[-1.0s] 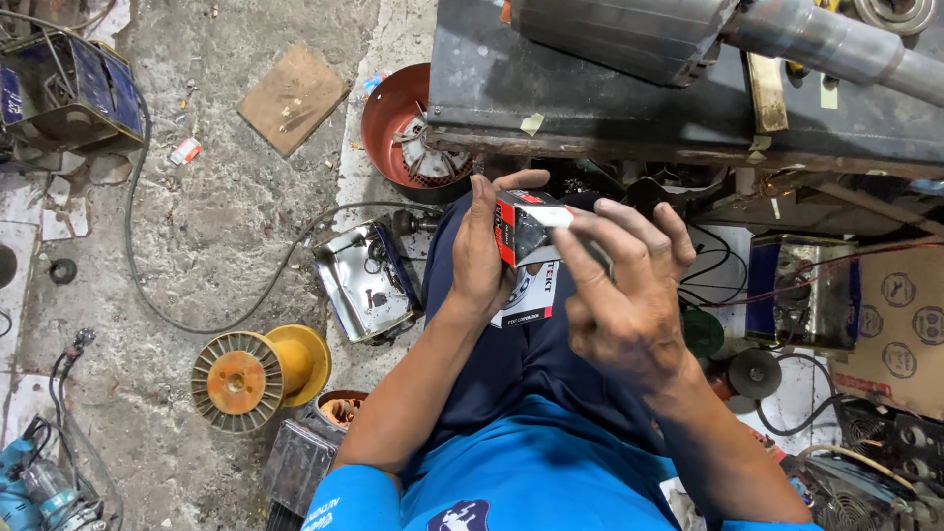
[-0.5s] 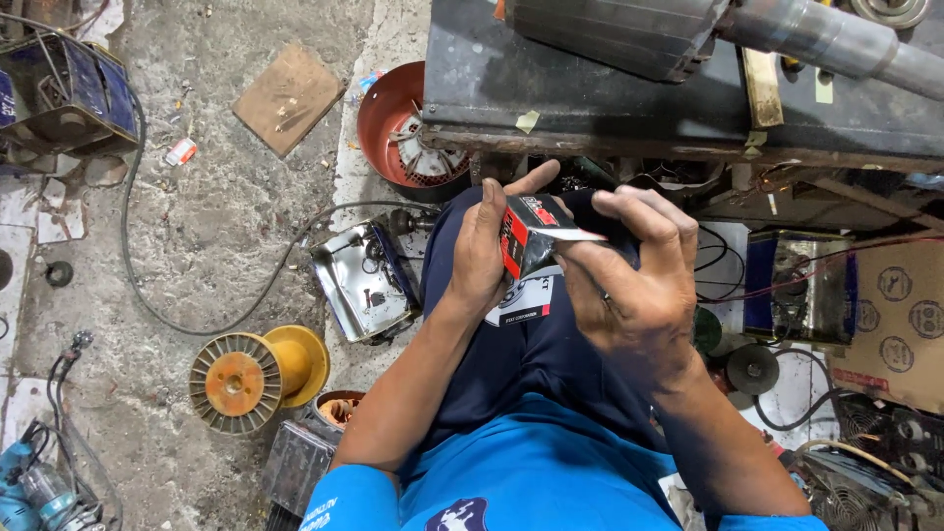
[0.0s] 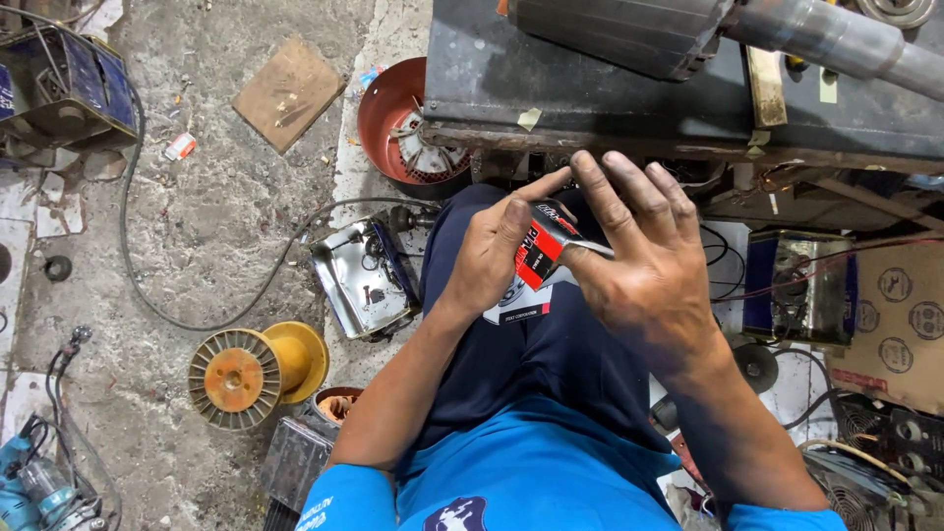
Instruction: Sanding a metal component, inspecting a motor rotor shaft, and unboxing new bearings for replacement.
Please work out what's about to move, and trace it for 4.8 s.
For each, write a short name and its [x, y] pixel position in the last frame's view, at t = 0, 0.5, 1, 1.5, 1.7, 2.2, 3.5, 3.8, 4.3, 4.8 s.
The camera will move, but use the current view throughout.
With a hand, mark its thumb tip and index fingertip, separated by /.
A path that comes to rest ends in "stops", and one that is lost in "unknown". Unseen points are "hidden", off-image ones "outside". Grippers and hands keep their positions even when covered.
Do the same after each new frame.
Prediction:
small red and black cardboard box: [543, 245] [523, 223] [528, 227] [525, 227] [527, 228] [533, 230] [530, 227] [533, 225] [549, 228] [544, 222]
plastic-wrapped round metal seal: hidden [555, 243] [579, 235] [594, 227] [598, 224] [607, 222] [595, 221] [593, 229] [586, 238] hidden
left hand: [523, 202]/[563, 171] [481, 179]/[540, 164] [480, 180]/[532, 173] [480, 178]/[533, 174] [481, 179]/[534, 174] [491, 190]/[542, 179] [483, 187]/[535, 178] [489, 189]/[536, 174] [517, 201]/[548, 181] [506, 201]/[528, 183]
right hand: [559, 237]/[566, 255] [582, 223]/[575, 229] [602, 222]/[603, 208] [613, 211]/[610, 193] [617, 207]/[609, 190] [615, 208]/[609, 190] [607, 209]/[612, 193] [613, 215]/[610, 195] [601, 214]/[611, 204] [602, 231]/[584, 231]

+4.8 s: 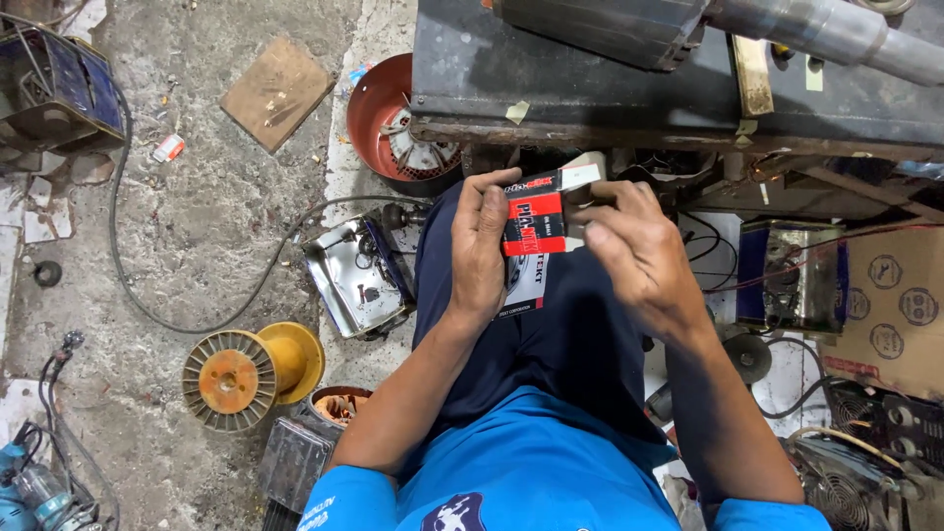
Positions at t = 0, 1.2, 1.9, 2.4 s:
left hand: [495, 195]/[517, 176] [536, 232]/[542, 187] [521, 206]/[539, 184] [520, 205]/[537, 181]
right hand: [592, 222]/[574, 223] [574, 254]/[551, 231] [557, 242]/[562, 220] [564, 239]/[559, 227]

